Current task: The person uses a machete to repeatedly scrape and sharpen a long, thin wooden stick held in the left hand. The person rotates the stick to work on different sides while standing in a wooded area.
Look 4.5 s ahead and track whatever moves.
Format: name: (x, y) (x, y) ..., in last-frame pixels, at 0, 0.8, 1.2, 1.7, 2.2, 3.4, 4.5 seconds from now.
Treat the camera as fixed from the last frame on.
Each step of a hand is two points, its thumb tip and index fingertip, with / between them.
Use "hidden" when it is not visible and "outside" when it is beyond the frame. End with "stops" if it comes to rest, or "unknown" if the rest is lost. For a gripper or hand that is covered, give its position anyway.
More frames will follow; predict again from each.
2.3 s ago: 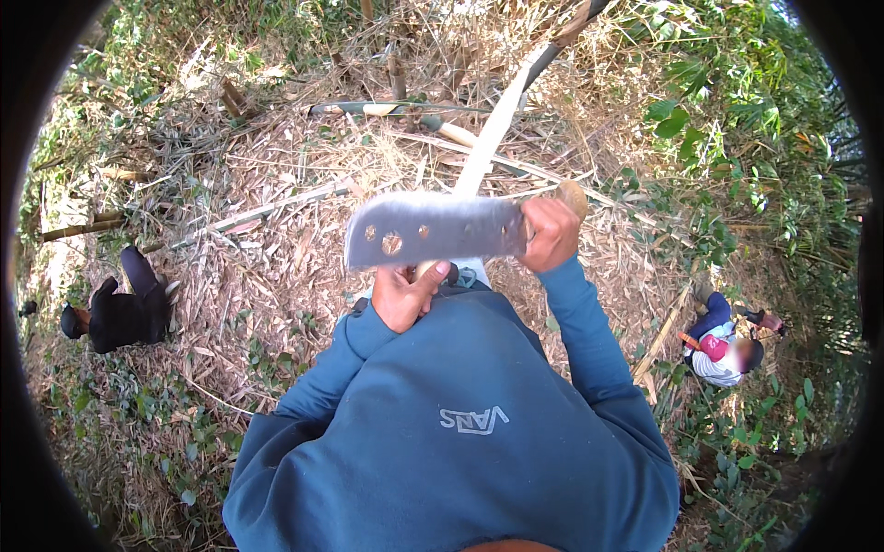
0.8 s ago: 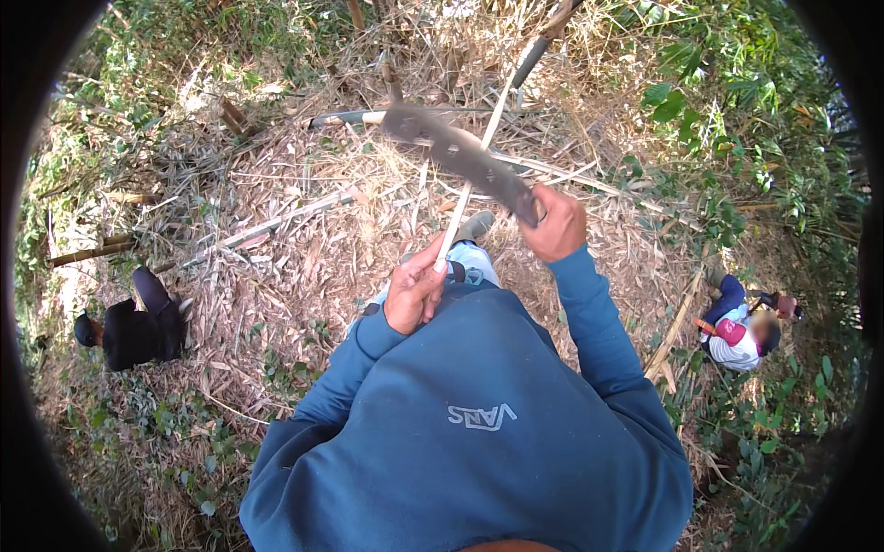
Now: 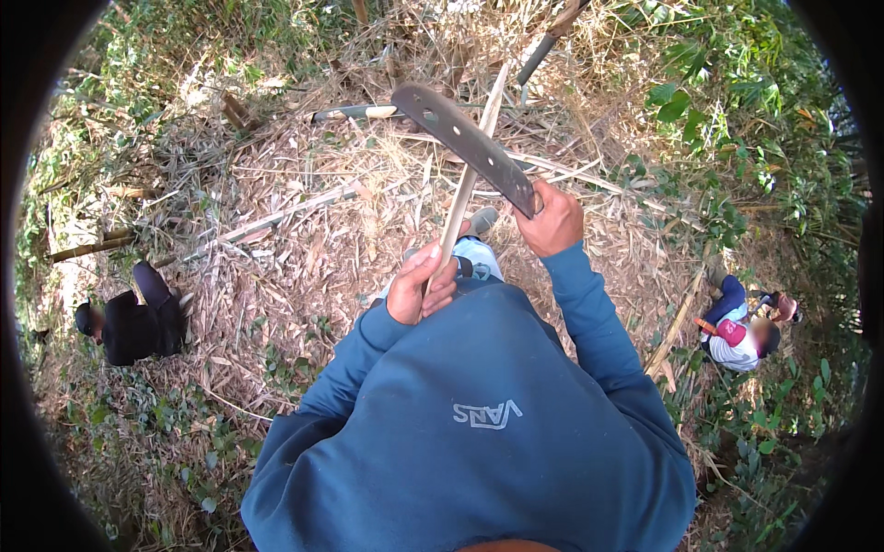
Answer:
machete with perforated blade: (479, 150) (535, 114) (442, 228) (499, 121) (454, 207) (468, 212) (426, 226)
pointed flat bamboo stick: (468, 177) (453, 172) (455, 178) (465, 182) (415, 167) (395, 198) (444, 173)
left hand: (435, 247)/(465, 233) (428, 245)/(455, 225) (436, 244)/(457, 246) (446, 251)/(465, 250) (402, 210)/(412, 206) (379, 237)/(383, 243) (428, 244)/(439, 248)
right hand: (510, 207)/(527, 205) (534, 164)/(545, 173) (494, 225)/(516, 223) (526, 175)/(539, 175) (492, 232)/(503, 231) (485, 250)/(495, 248) (470, 236)/(492, 233)

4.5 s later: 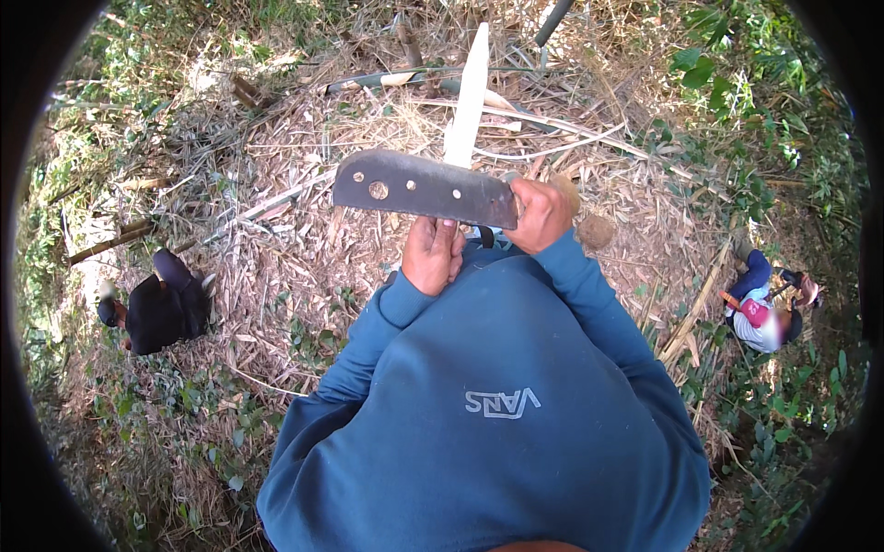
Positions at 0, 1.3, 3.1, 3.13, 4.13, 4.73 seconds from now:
machete with perforated blade: (446, 192) (490, 162) (471, 191) (475, 189) (492, 206) (579, 123)
pointed flat bamboo stick: (463, 135) (478, 132) (485, 158) (487, 153) (516, 163) (507, 162)
left hand: (449, 211)/(461, 215) (461, 202)/(471, 206) (481, 214)/(488, 220) (476, 216)/(485, 226) (493, 226)/(493, 231) (487, 225)/(490, 228)
right hand: (493, 201)/(517, 198) (522, 194)/(533, 190) (524, 217)/(537, 201) (524, 213)/(538, 200) (541, 214)/(556, 211) (568, 162)/(577, 170)

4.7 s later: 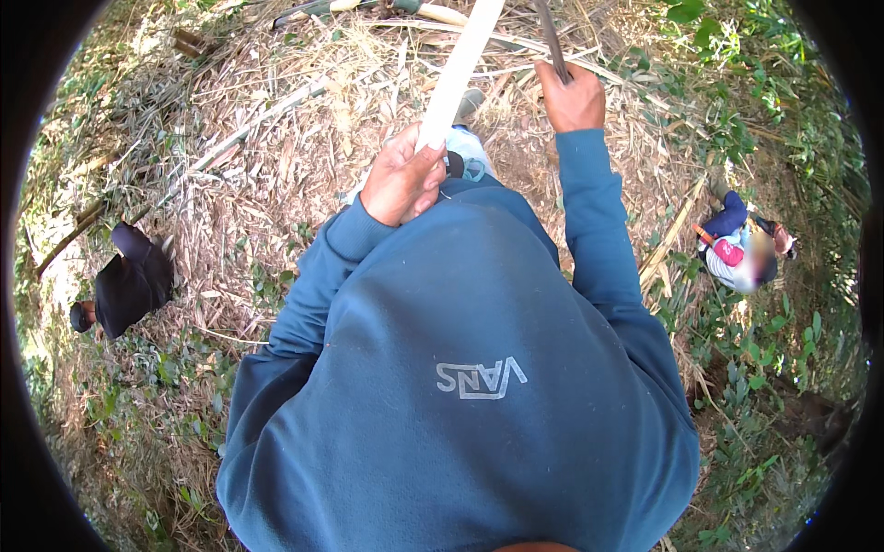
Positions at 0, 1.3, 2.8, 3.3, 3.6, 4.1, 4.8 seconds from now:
machete with perforated blade: (548, 30) (528, 28) (557, 10) (515, 21) (422, 77) (373, 148) (402, 107)
pointed flat bamboo stick: (460, 69) (460, 79) (465, 66) (457, 63) (445, 50) (402, 64) (437, 66)
left hand: (437, 142)/(442, 145) (448, 151)/(453, 135) (435, 141)/(449, 150) (429, 132)/(443, 147) (416, 135)/(431, 143) (392, 126)/(411, 146) (410, 133)/(422, 160)
right hand: (535, 72)/(546, 82) (522, 73)/(534, 79) (543, 60)/(551, 66) (520, 75)/(534, 78) (504, 76)/(516, 75) (454, 128)/(472, 121) (475, 104)/(494, 94)

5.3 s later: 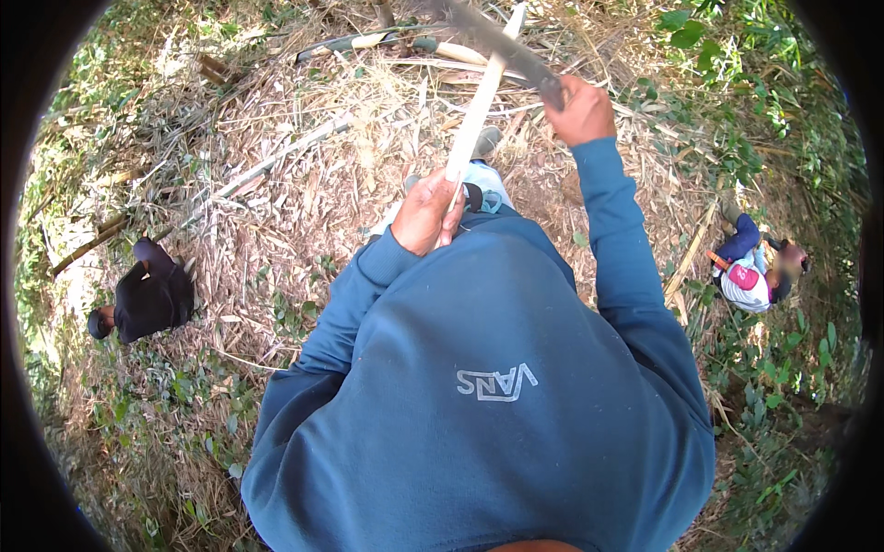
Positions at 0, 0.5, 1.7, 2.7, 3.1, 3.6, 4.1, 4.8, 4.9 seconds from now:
machete with perforated blade: (507, 50) (423, 152) (444, 178) (585, 41) (515, 105) (479, 151) (548, 106) (593, 81) (593, 96)
pointed flat bamboo stick: (475, 119) (450, 118) (460, 117) (486, 102) (445, 69) (483, 62) (533, 107) (557, 117) (562, 119)
left hand: (451, 173)/(457, 196) (432, 161)/(443, 187) (445, 164)/(458, 173) (460, 167)/(477, 173) (427, 128)/(446, 115) (464, 162)/(452, 136) (504, 186)/(495, 158) (520, 196)/(513, 165) (524, 195)/(516, 164)
right hand: (540, 91)/(557, 96) (490, 156)/(507, 149) (507, 167)/(525, 161) (565, 97)/(570, 114) (533, 158)/(544, 164) (523, 185)/(534, 185) (556, 168)/(566, 168) (582, 138)/(592, 141) (585, 143)/(593, 145)

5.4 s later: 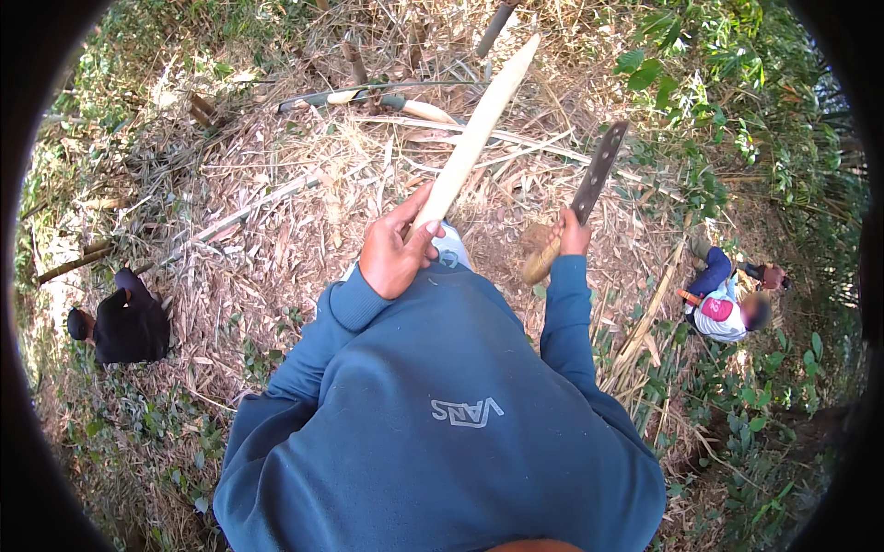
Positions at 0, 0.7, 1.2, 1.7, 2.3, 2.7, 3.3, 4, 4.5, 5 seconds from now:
machete with perforated blade: (595, 179) (528, 228) (495, 251) hidden hidden hidden (465, 197) (425, 122) (532, 62) (417, 155)
pointed flat bamboo stick: (472, 142) (453, 117) (410, 113) (396, 112) (376, 90) (330, 107) (354, 131) (395, 161) (378, 140) (399, 215)
left hand: (436, 224)/(429, 186) (415, 186)/(417, 155) (387, 176)/(389, 145) (372, 169)/(380, 143) (365, 180)/(353, 143) (335, 192)/(311, 161) (356, 186)/(351, 165) (374, 218)/(390, 210) (346, 211)/(353, 192) (352, 252)/(363, 230)
right hand: (562, 208)/(562, 224) (486, 311)/(492, 316) (490, 286)/(494, 283) (492, 295)/(499, 297) (490, 288)/(499, 294) (490, 280)/(502, 287) (453, 224)/(469, 227) (451, 174)/(467, 173) (514, 124)/(531, 126) (438, 189)/(448, 181)

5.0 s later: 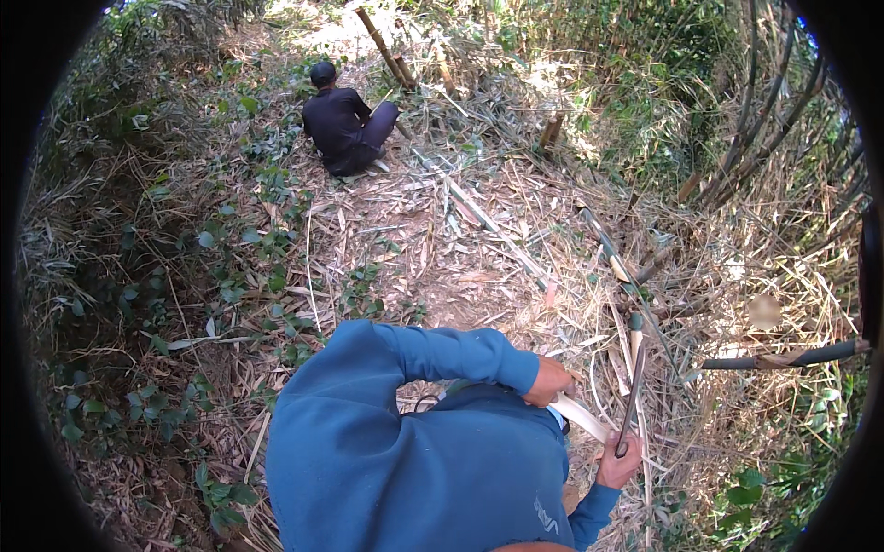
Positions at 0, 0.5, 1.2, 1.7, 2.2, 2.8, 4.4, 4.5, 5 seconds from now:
machete with perforated blade: (631, 407) (648, 403) (647, 392) (649, 393) (640, 385) (639, 379) (596, 387) (598, 386) (645, 378)
pointed flat bamboo stick: (586, 420) (627, 368) (631, 381) (640, 377) (630, 365) (626, 361) (621, 372) (621, 376) (619, 395)
left hand: (549, 400)/(566, 398) (610, 284)/(612, 269) (622, 414)/(628, 396) (639, 402)/(634, 395) (638, 359)/(632, 362) (619, 368)/(617, 374) (605, 380)/(602, 387) (604, 383)/(600, 391) (597, 402)/(594, 408)
right hand: (612, 436)/(619, 438) (609, 424)/(606, 426) (615, 422)/(610, 420) (621, 426)/(615, 427) (614, 417)/(608, 420) (613, 413)/(606, 415) (600, 427)/(609, 436) (604, 426)/(613, 436) (622, 426)/(629, 432)

